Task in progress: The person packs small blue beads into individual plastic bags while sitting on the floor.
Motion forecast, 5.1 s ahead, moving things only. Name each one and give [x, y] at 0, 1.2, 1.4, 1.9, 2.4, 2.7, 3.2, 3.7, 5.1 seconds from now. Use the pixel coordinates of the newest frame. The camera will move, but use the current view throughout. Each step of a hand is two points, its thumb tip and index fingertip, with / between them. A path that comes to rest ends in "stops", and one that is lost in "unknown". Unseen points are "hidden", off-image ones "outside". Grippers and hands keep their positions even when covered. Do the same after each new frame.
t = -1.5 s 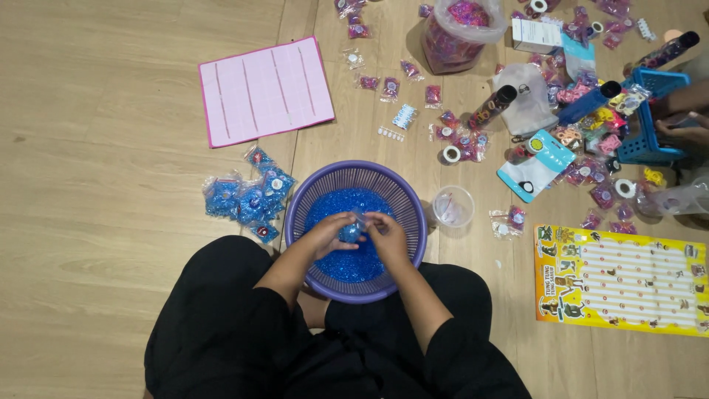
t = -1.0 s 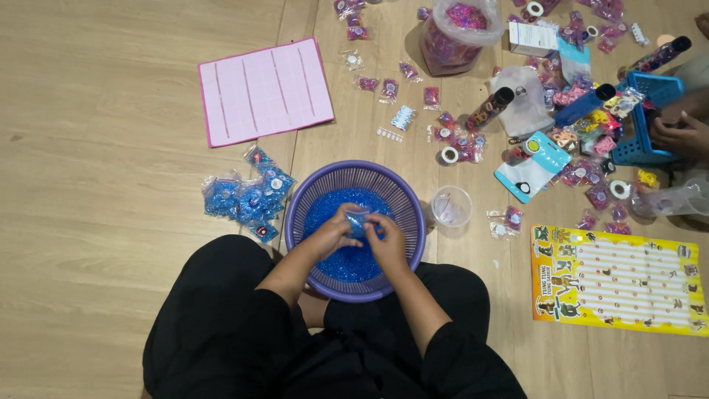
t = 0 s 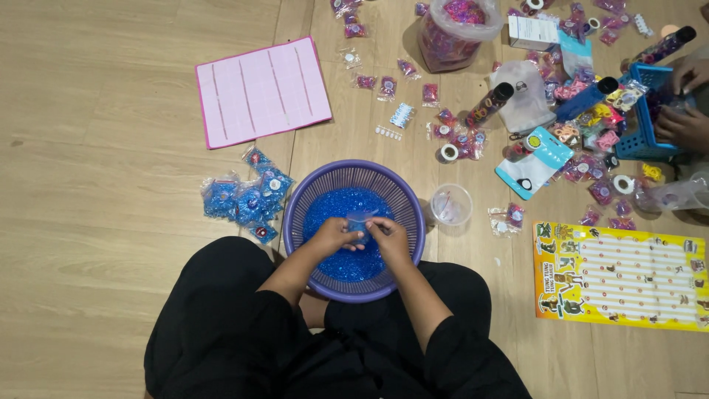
left hand: [364, 234]/[363, 232] [352, 223]/[353, 229] [351, 225]/[350, 234] [348, 230]/[348, 238] [352, 224]/[353, 227] [361, 233]/[362, 219] [358, 230]/[360, 223] [359, 231]/[359, 219] [352, 212]/[355, 212]
right hand: [366, 221]/[366, 216] [366, 227]/[363, 224] [365, 229]/[362, 228] [362, 232]/[358, 231] [364, 226]/[361, 223] [371, 220]/[366, 215] [364, 222]/[368, 216] [363, 227]/[368, 217] [359, 231]/[365, 222]

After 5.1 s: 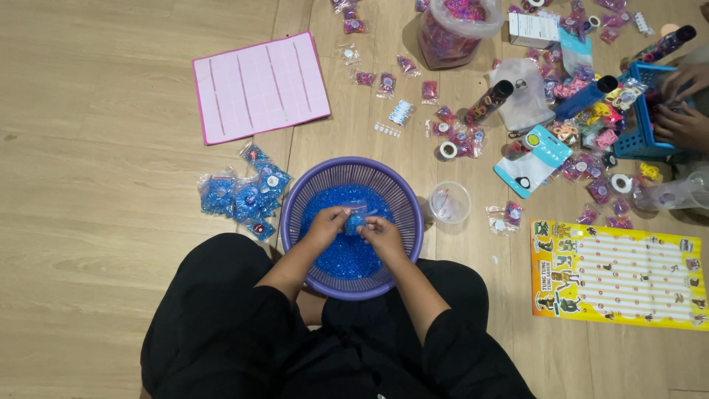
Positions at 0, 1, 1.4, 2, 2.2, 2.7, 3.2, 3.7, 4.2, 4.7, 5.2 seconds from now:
small clear bag filled with blue beads: [354, 221] [361, 233] [363, 230] [358, 231] [356, 232] [364, 235] [356, 229] [362, 229] [364, 225] [355, 210] [354, 204]
left hand: [351, 209]/[354, 210] [357, 226]/[358, 221] [357, 228]/[357, 224] [361, 236]/[360, 233] [357, 233]/[357, 229] [365, 237]/[372, 228] [358, 236]/[354, 227] [360, 239]/[362, 231] [363, 240]/[365, 227] [357, 219]/[356, 207] [359, 208]/[355, 203]
right hand: [358, 229]/[364, 219] [362, 225]/[361, 220] [368, 224]/[366, 218] [372, 219]/[371, 217] [365, 221]/[367, 215] [368, 221]/[361, 223] [365, 227]/[367, 217] [373, 223]/[371, 213] [359, 226]/[361, 218] [358, 229]/[363, 221] [364, 220]/[368, 214]

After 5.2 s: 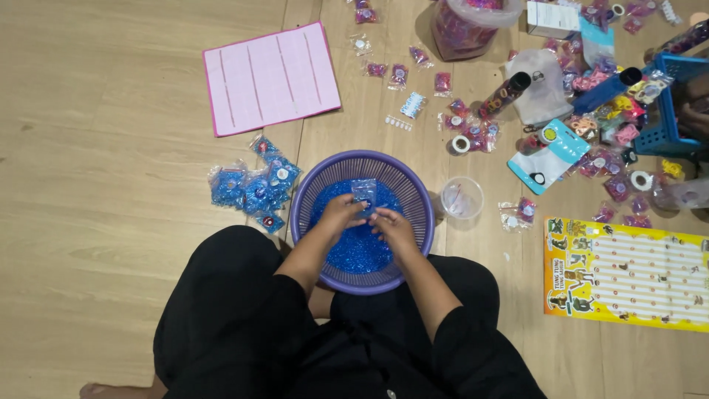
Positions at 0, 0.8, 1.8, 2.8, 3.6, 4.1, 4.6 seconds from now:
small clear bag filled with blue beads: [363, 198] [378, 201] [371, 212] [373, 218] stops
left hand: [369, 203]/[364, 197] [379, 204]/[380, 204] [371, 195]/[377, 200] [371, 207]/[377, 202] [375, 219]/[374, 213] [371, 218]/[372, 215] [364, 211]/[364, 207]
right hand: [373, 215]/[377, 209] [377, 207]/[375, 211] [365, 219]/[364, 223] [376, 211]/[378, 207] [376, 214]/[376, 211] [376, 217]/[375, 212] [384, 215]/[382, 211]

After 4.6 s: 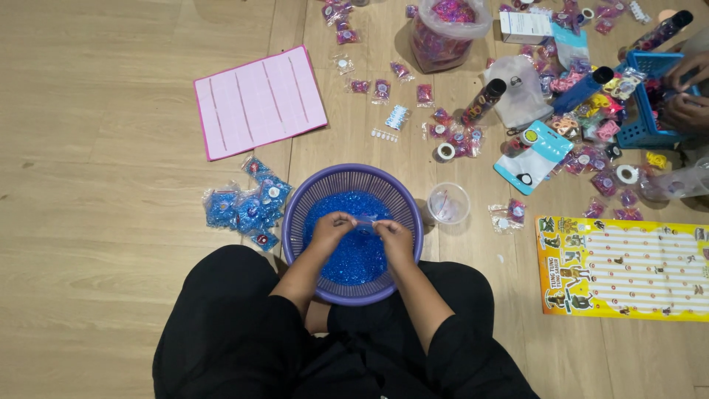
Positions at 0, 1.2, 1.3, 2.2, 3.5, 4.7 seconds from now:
left hand: [356, 223]/[356, 218] [369, 238]/[370, 237] [369, 238]/[370, 235] [365, 225]/[367, 226] [367, 223]/[370, 221] [355, 217]/[358, 220]
right hand: [375, 225]/[374, 221] [364, 223]/[363, 223] [361, 224]/[361, 223] [368, 225]/[368, 221] [355, 236]/[355, 237] [361, 231]/[360, 234]

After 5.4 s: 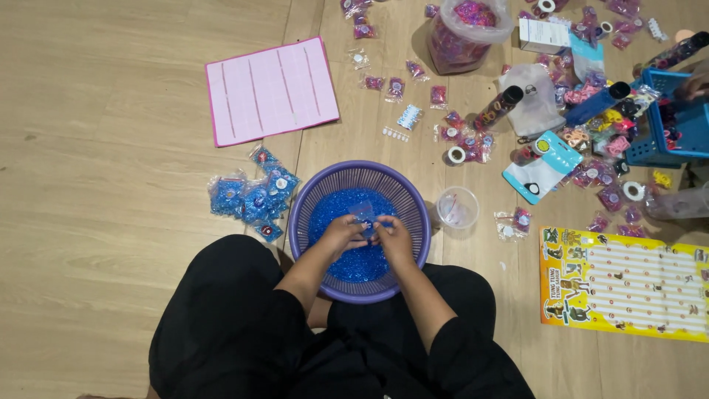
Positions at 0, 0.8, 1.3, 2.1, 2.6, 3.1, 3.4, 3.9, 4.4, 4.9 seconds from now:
small clear bag filled with blue beads: [362, 221] [362, 214] [352, 222] [220, 202] [213, 202] [191, 205] stops
clear plastic spoon: [380, 224] [381, 223] [374, 219] [359, 225] stops
left hand: [368, 225]/[367, 219] [370, 226]/[367, 219] [356, 230]/[353, 223] [267, 204]/[259, 199] [234, 200]/[240, 191] [251, 203]/[257, 195] [265, 188]/[264, 192] [382, 205]/[383, 204] [432, 220]/[430, 218] [424, 215]/[423, 217]
right hand: [375, 223]/[378, 217] [379, 221]/[380, 219] [382, 221]/[379, 220] [378, 227]/[373, 227] [384, 225]/[377, 225] [381, 224]/[375, 224] [383, 222]/[378, 224] [469, 227]/[464, 222] [446, 233]/[446, 222] [434, 233]/[436, 231]

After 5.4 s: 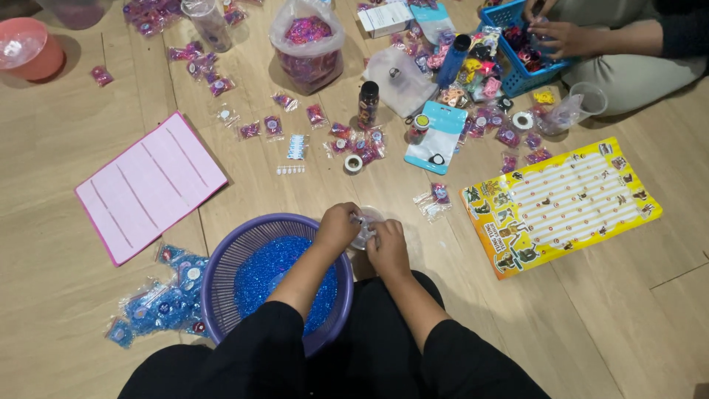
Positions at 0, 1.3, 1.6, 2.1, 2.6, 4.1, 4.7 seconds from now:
small empty clear zip bag: [361, 221] [365, 223] [334, 255] [277, 290] [279, 285] [290, 283] [283, 285]
left hand: [356, 224]/[359, 216] [358, 224]/[363, 215] [329, 259]/[330, 254] [270, 290]/[274, 289] [271, 292]/[264, 285] [295, 300]/[286, 273] [287, 295]/[281, 277]
right hand: [375, 237]/[370, 231] [371, 228]/[372, 226] [341, 255]/[342, 255] [287, 288]/[276, 288] [289, 282]/[290, 282] [294, 278]/[289, 275] [283, 281]/[288, 282]

